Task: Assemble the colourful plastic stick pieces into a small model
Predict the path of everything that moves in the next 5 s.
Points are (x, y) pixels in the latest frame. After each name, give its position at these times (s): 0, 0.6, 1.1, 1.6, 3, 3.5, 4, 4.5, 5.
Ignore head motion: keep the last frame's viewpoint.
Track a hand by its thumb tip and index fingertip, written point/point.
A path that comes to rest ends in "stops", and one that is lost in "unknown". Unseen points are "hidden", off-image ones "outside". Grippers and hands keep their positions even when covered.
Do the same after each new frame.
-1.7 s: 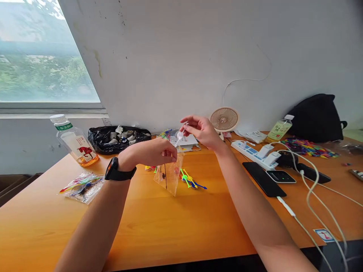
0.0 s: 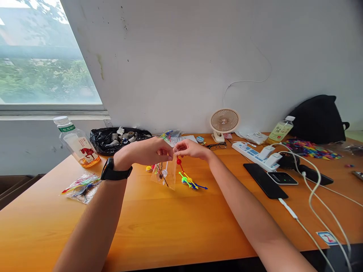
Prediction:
red stick with round hub: (179, 162) (184, 137) (196, 131) (188, 120) (177, 139) (173, 143) (174, 146) (161, 168) hidden
right hand: (176, 156)/(175, 155) (190, 128)/(189, 127) (193, 121)/(192, 122) (192, 122)/(190, 117) (174, 149)/(172, 140) (175, 149)/(175, 143) (179, 144)/(177, 145) (179, 141)/(181, 144) (184, 187)/(183, 174)

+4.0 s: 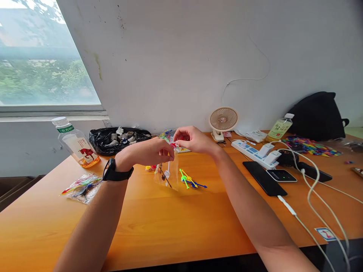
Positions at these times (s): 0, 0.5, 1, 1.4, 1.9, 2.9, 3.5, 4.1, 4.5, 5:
clear plastic zip bag: (167, 173) (166, 174) (166, 174) (165, 173) (164, 173) (167, 175) (167, 177) (177, 136) (179, 132) (179, 140)
red stick with round hub: (173, 145) (161, 168) hidden hidden hidden hidden hidden hidden hidden (172, 140)
green stick with round hub: (184, 178) (184, 178) (181, 180) (182, 178) (183, 171) (180, 143) (177, 135) (175, 126) (181, 129) (180, 140)
left hand: (169, 159)/(173, 163) (168, 158)/(173, 163) (168, 158)/(172, 163) (167, 158)/(171, 163) (166, 158)/(171, 162) (172, 162)/(175, 165) (170, 162)/(175, 165) (175, 132)/(178, 126) (182, 143)/(180, 121) (178, 151)/(178, 149)
right hand: (178, 143)/(176, 144) (177, 141)/(180, 143) (183, 186)/(182, 173) (180, 180)/(182, 175) (179, 168)/(177, 165) (177, 136)/(176, 134) (176, 152)/(172, 155) (182, 134)/(183, 135) (193, 122)/(194, 124) (190, 142)/(188, 133)

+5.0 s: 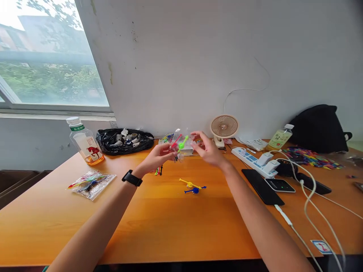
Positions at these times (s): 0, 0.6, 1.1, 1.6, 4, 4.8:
clear plastic zip bag: (181, 144) (176, 170) (178, 173) (178, 173) (176, 174) (183, 183)
green stick with round hub: (182, 144) (178, 168) (180, 171) (180, 172) (180, 170) (187, 182)
yellow and blue sticks with round hubs: (193, 187) (193, 187) (198, 184) (202, 164) (173, 169) hidden
left hand: (179, 155)/(179, 153) (183, 175)/(181, 171) (184, 180)/(183, 170) (185, 180)/(183, 171) (181, 170)/(181, 169) (181, 167)/(182, 172)
right hand: (191, 147)/(190, 138) (185, 173)/(189, 172) (191, 185)/(194, 184) (200, 156)/(199, 155) (215, 202)/(208, 180) (189, 165)/(187, 172)

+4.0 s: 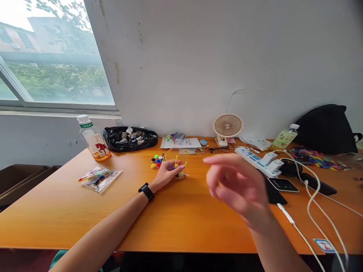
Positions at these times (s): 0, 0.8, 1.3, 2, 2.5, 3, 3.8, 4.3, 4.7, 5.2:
clear plastic zip bag: (179, 170) (186, 179) (185, 183) (186, 183) (187, 181) (188, 183) (187, 188) (185, 185) (128, 143) (119, 163)
green stick with round hub: (183, 167) (189, 178) (189, 185) (190, 185) (191, 182) (192, 183) (192, 187) (190, 185) hidden hidden
left hand: (184, 166)/(183, 166) (184, 163)/(185, 168) (179, 164)/(181, 161) (182, 165)/(181, 161) (179, 162)/(180, 162) (182, 165)/(181, 166) (187, 171)/(188, 167) (184, 170)/(182, 172) (124, 137)/(122, 136) (129, 173)/(131, 169)
right hand: (217, 193)/(211, 172) (192, 162)/(189, 169) (193, 165)/(190, 161) (193, 166)/(191, 160) (197, 164)/(194, 164) (191, 166)/(189, 165) (187, 171)/(186, 174) (193, 167)/(195, 173) (197, 161)/(197, 170) (190, 173)/(190, 172)

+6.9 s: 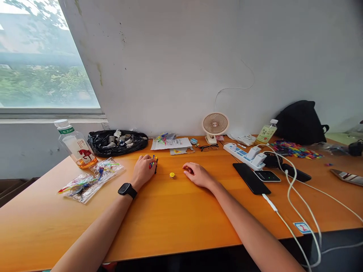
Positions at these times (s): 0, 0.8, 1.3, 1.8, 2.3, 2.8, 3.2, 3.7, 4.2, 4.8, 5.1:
yellow round hub: (172, 175) (172, 175) (172, 175) (171, 173) hidden hidden hidden (177, 186) stops
yellow plastic stick: (153, 163) (153, 160) (160, 159) (174, 173) (174, 174) (173, 175) (174, 175) (177, 186) stops
left hand: (155, 163)/(157, 163) (154, 163)/(155, 165) (159, 163)/(160, 164) (172, 174)/(175, 173) (174, 176)/(175, 176) (174, 176)/(174, 176) (174, 177)/(173, 178) (161, 160)/(162, 158) (145, 157)/(148, 155) (151, 162)/(149, 162) (149, 158)/(146, 159)
right hand: (185, 172)/(183, 170) (185, 172)/(183, 169) (185, 172)/(183, 170) (177, 171)/(176, 172) (177, 173)/(176, 175) (177, 174)/(177, 176) (178, 174)/(177, 176) (184, 162)/(183, 162) (182, 165)/(183, 171) (180, 168)/(181, 174) (180, 169)/(180, 174)

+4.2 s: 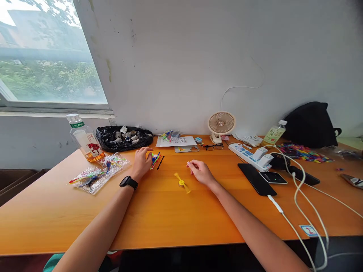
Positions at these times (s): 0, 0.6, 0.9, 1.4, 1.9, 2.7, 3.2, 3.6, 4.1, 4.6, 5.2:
yellow round hub: (181, 183) (181, 183) (181, 183) (181, 183) (181, 183) (184, 177) (189, 173) (194, 170) stops
yellow plastic stick: (182, 183) (182, 183) (182, 183) (182, 183) (182, 183) (184, 177) (189, 172) (193, 168) hidden hidden hidden
blue plastic stick: (155, 159) hidden hidden hidden hidden (172, 158) (182, 164) (186, 159) (178, 165) (175, 167) (176, 169)
blue round hub: hidden hidden hidden hidden hidden hidden (168, 166) (167, 160) (170, 165) (177, 167) (178, 168)
left hand: (151, 153)/(154, 151) (157, 158)/(154, 158) (155, 154)/(151, 155) (150, 155)/(153, 157) (155, 159)/(155, 162) (167, 158)/(164, 163) (175, 165)/(176, 163) (170, 163)/(170, 160) (180, 170)/(173, 168) (182, 171)/(183, 164) (182, 171)/(185, 168)
right hand: (187, 162)/(188, 168) (185, 165)/(185, 171) (185, 166)/(185, 172) (185, 167)/(186, 173) (184, 168)/(186, 174) (182, 179)/(180, 178) (191, 161)/(188, 154) (193, 160)/(190, 162) (185, 165)/(184, 163) (183, 168)/(183, 166) (184, 169)/(182, 169)

